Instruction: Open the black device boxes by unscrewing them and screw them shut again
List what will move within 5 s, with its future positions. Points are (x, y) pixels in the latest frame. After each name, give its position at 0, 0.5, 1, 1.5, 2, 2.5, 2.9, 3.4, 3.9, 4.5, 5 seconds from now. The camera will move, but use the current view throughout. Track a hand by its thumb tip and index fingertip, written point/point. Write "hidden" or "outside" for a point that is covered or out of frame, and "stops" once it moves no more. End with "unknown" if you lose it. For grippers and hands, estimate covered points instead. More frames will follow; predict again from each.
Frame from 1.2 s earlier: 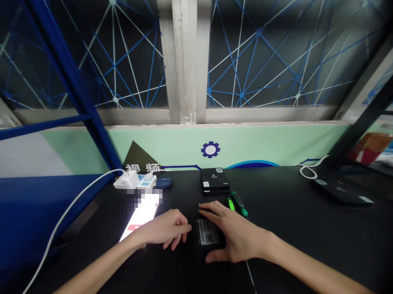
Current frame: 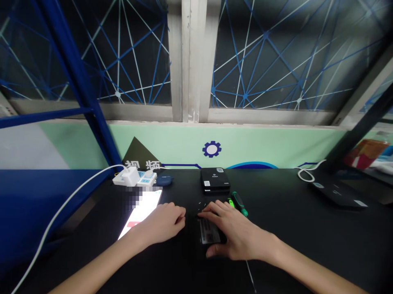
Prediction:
black box cover with white label: (209, 232) (210, 233) (208, 225) (208, 224) (209, 224) (210, 231) stops
black box body with green circuit board: (210, 240) (211, 240) (208, 231) (209, 231) (210, 231) (211, 238) stops
bright green and black screwdriver: (238, 225) (238, 225) (238, 225) (238, 225) (238, 226) (243, 203) (247, 182) (230, 187) (227, 191) (231, 186) (235, 191)
left hand: (182, 219)/(177, 228) (184, 216)/(178, 226) (183, 216)/(177, 226) (188, 211)/(185, 213) (197, 220)/(192, 204) (199, 222)/(193, 212) (198, 217)/(193, 212) (199, 218)/(195, 213) (198, 216)/(192, 213) (203, 231)/(196, 211) (202, 224)/(194, 211)
right hand: (207, 262)/(198, 217) (212, 255)/(201, 216) (209, 241)/(202, 211) (231, 197)/(236, 201) (229, 212)/(239, 212) (234, 186)/(242, 182) (256, 170)/(253, 164) (241, 180)/(240, 175) (237, 182)/(237, 177) (241, 178)/(241, 174) (240, 176)/(238, 176)

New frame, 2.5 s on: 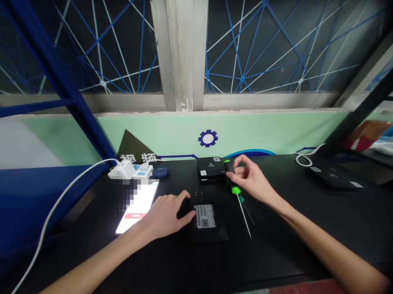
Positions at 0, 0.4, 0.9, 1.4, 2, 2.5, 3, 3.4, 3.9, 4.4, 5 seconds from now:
bright green and black screwdriver: (236, 190) (240, 169) (224, 175) (221, 179) (225, 174) (229, 179) (222, 181) (224, 178) (224, 177) (224, 177) (223, 174)
left hand: (194, 211)/(189, 201) (193, 206)/(189, 201) (194, 206)/(191, 202) (194, 205)/(188, 202) (199, 218)/(192, 200) (197, 212)/(190, 200) (194, 204)/(189, 193) (199, 233)/(200, 200) (199, 232)/(198, 208) (197, 224)/(202, 203) (196, 223)/(202, 202)
right hand: (228, 174)/(236, 169) (251, 157)/(247, 150) (236, 167)/(236, 162) (232, 169)/(232, 165) (236, 165)/(236, 162) (235, 164)/(233, 163) (228, 166)/(229, 166) (231, 164)/(231, 164) stops

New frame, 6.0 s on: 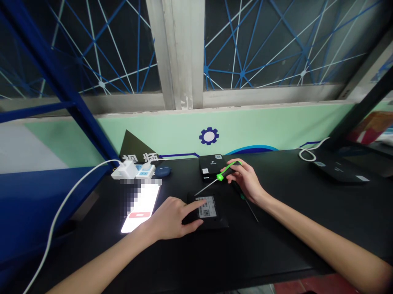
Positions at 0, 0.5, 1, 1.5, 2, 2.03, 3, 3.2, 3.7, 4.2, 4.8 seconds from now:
bright green and black screwdriver: (220, 176) (228, 173) (228, 176) (236, 170) (235, 168) (233, 167) (241, 173) (240, 174) (243, 172) (231, 186) (230, 182)
right hand: (231, 165)/(231, 164) (236, 161)/(236, 161) (235, 161)/(235, 162) (244, 156)/(244, 154) (247, 155)/(248, 152) (247, 155)/(247, 152) (254, 146)/(255, 159) (253, 147)/(255, 160) (258, 146)/(257, 159) (242, 157)/(243, 170) (244, 158)/(243, 170)

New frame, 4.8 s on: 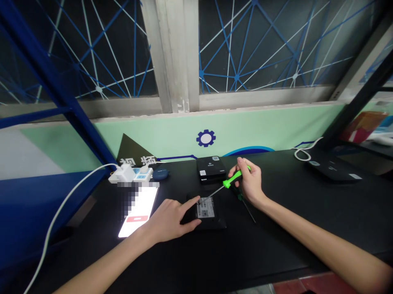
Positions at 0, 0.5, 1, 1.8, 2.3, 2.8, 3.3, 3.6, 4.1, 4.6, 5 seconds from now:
bright green and black screwdriver: (227, 184) (235, 182) (233, 181) (231, 183) (230, 182) (230, 182) (232, 181) (233, 177) (223, 177) (227, 177) (215, 176)
left hand: (199, 220)/(198, 197) (199, 218)/(198, 196) (199, 218)/(198, 196) (199, 218)/(198, 196) (199, 218)/(198, 196) (199, 218)/(198, 196) (199, 218)/(198, 196) (199, 217)/(197, 196) (194, 210)/(188, 206) (193, 203)/(191, 197) (192, 202)/(194, 193)
right hand: (239, 159)/(238, 172) (238, 159)/(242, 167) (233, 159)/(237, 162) (231, 159)/(234, 166) (231, 159)/(234, 167) (230, 159)/(234, 167) (233, 157)/(236, 165) (237, 154)/(239, 161) (233, 161)/(237, 164) (236, 161)/(238, 163) (213, 163)/(213, 159)

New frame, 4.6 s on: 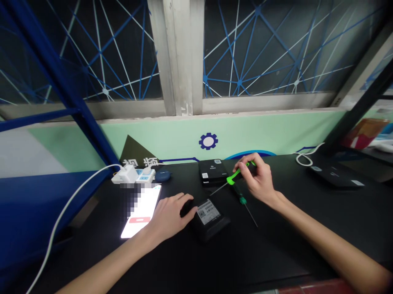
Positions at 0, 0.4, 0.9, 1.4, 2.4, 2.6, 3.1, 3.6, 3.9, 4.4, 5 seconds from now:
bright green and black screwdriver: (230, 180) (219, 179) (220, 177) (217, 180) stops
left hand: (195, 206)/(193, 199) (194, 205)/(196, 196) (194, 203)/(199, 192) stops
right hand: (239, 165)/(241, 167) (217, 167)/(217, 162) (218, 181)/(211, 177) (213, 189)/(215, 187) (214, 188)/(211, 188) (212, 190)/(216, 190) (211, 191)/(219, 191) (212, 192)/(217, 193) (214, 191)/(212, 191) stops

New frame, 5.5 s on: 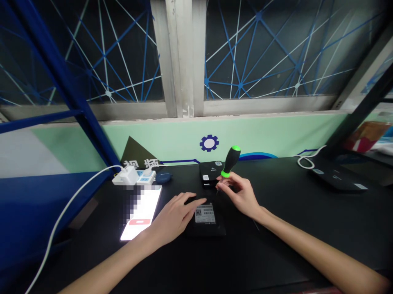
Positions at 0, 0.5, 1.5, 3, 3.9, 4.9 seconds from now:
bright green and black screwdriver: (225, 174) (224, 175) (221, 181) stops
right hand: (219, 185)/(219, 182) (218, 185)/(218, 183) (217, 190)/(217, 191) (216, 190)/(217, 191) stops

